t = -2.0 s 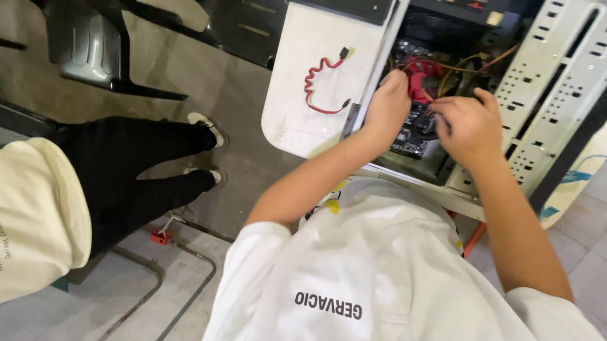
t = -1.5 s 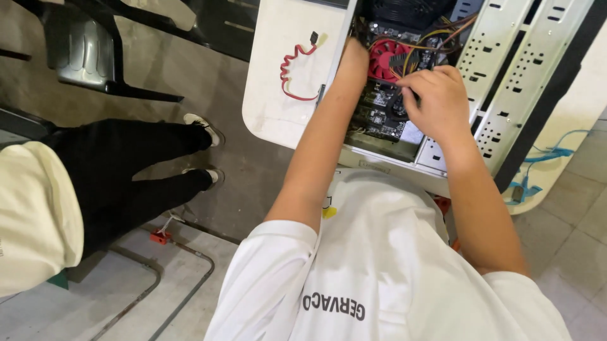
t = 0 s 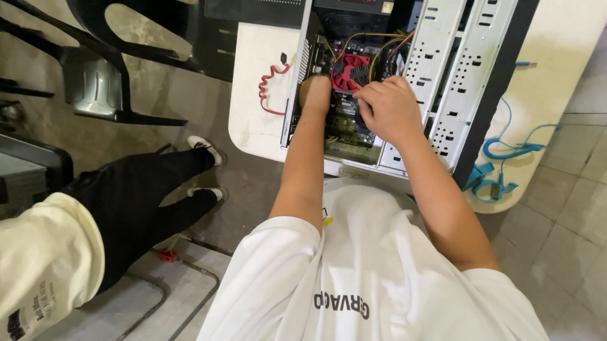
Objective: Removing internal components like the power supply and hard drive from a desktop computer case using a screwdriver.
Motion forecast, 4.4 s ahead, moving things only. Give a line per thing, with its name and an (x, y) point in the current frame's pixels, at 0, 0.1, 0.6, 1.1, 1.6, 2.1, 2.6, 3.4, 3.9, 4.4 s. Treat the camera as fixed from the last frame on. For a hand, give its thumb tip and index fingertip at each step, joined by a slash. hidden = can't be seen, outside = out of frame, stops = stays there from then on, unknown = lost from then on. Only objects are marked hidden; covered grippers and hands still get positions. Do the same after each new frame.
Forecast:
left hand: (321, 85)/(325, 89) (321, 86)/(324, 89) (325, 86)/(327, 88) (321, 89)/(323, 92) (327, 82)/(328, 85) (325, 94)/(328, 94) (291, 114)/(272, 94) (299, 123)/(285, 106) (295, 121)/(286, 106) (300, 123)/(289, 107)
right hand: (357, 97)/(356, 100) (357, 98)/(358, 101) (363, 97)/(363, 99) (360, 101)/(363, 103) (363, 100)/(365, 103) (363, 101)/(365, 102) (341, 98)/(338, 92) (331, 77)/(333, 70) (334, 69)/(333, 52) (332, 85)/(329, 59)

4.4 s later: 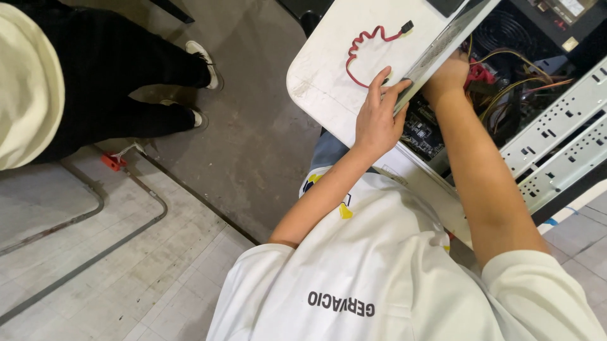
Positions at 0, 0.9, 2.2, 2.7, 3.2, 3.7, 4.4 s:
left hand: (403, 105)/(407, 84) (406, 103)/(412, 86) (411, 101)/(418, 85) stops
right hand: (422, 76)/(433, 48) (424, 75)/(419, 61) (430, 133)/(427, 126) (408, 136)/(406, 132) (413, 147)/(407, 146) (397, 131)/(395, 134) (396, 135)/(393, 136)

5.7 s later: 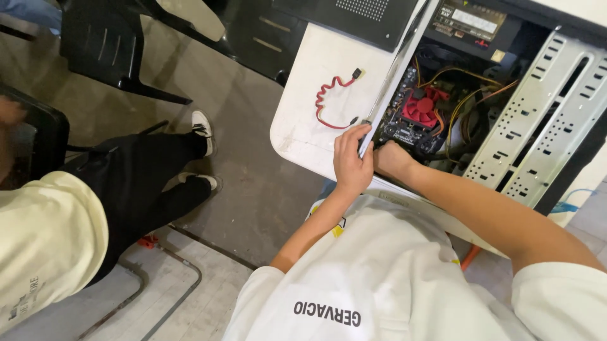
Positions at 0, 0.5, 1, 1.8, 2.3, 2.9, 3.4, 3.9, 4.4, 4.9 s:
left hand: (369, 140)/(371, 126) (369, 140)/(370, 127) (370, 139)/(372, 125) (371, 138)/(373, 126) (371, 139)/(373, 126) (370, 140)/(372, 128) (376, 144)/(376, 128) (376, 158)/(392, 154) (371, 152)/(382, 154) (371, 158)/(370, 159)
right hand: (379, 158)/(379, 163) (378, 159)/(379, 162) (378, 158)/(382, 162) (378, 146)/(382, 148) (367, 149)/(375, 150) (367, 154)/(366, 155) (491, 171)/(487, 159) (482, 191)/(491, 178) (484, 193)/(491, 180) (476, 193)/(485, 180)

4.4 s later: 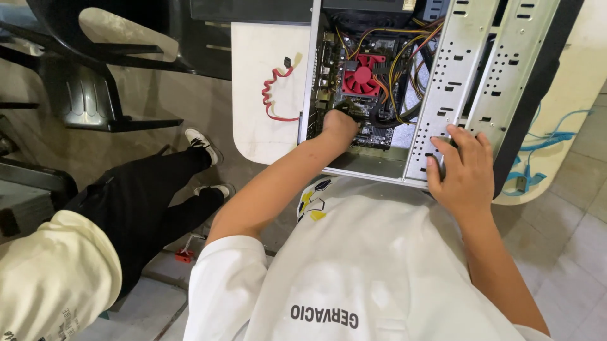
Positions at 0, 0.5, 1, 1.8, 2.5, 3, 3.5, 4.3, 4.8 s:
left hand: (333, 133)/(349, 130) (337, 138)/(337, 139) (333, 139)/(334, 138) (324, 144)/(324, 149) (328, 120)/(342, 108) (258, 163)/(256, 152) (269, 166)/(268, 157) (280, 156)/(282, 146) (338, 85)/(339, 89)
right hand: (433, 155)/(436, 141) (427, 157)/(433, 141) (428, 158)/(433, 141) (429, 158)/(434, 141) (404, 149)/(399, 137) (332, 132)/(336, 134) (330, 135)/(334, 136) (354, 148)/(348, 147) (542, 174)/(556, 160)

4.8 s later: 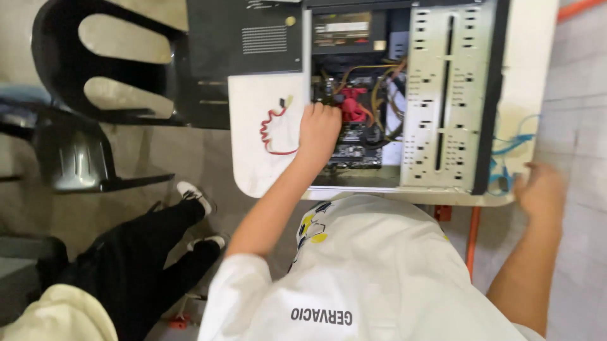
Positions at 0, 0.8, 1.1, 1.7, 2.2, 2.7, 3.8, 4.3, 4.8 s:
long screwdriver with clear and black handle: hidden hidden hidden hidden hidden (498, 84) (241, 47) (243, 36) (243, 34)
left hand: (332, 117)/(334, 120) (312, 115)/(318, 113) (319, 102)/(321, 102) (320, 104)/(320, 103) (322, 124)/(326, 103) (270, 137)/(275, 129) (226, 62)/(218, 44) (226, 50)/(220, 35) (225, 47)/(219, 31)
right hand: (519, 175)/(527, 161) (481, 179)/(486, 168) (477, 170)/(492, 167) (524, 175)/(525, 167) (489, 104)/(490, 100) (488, 97)/(495, 87) (290, 111)/(312, 82) (305, 106)/(316, 82) (305, 105)/(317, 82)

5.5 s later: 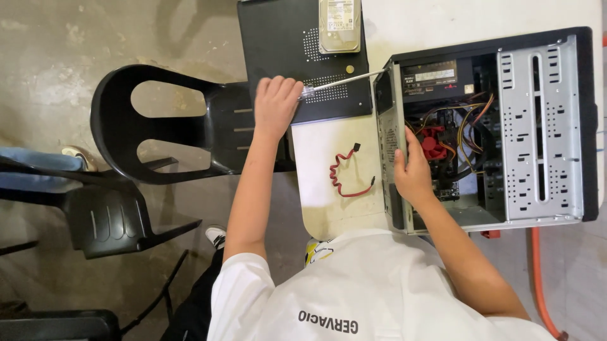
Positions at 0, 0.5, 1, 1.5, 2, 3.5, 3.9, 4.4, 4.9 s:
long screwdriver with clear and black handle: (324, 86) (326, 81) (326, 79) (324, 78) (325, 79) (324, 79) (325, 80) (325, 83) (430, 138)
left hand: (300, 88)/(300, 86) (302, 100)/(290, 78) (305, 109)/(292, 72) (298, 87)/(291, 79) (297, 90)/(287, 78) (297, 87)/(298, 71) (300, 94)/(292, 80) (303, 92)/(293, 84) (394, 160)/(385, 143)

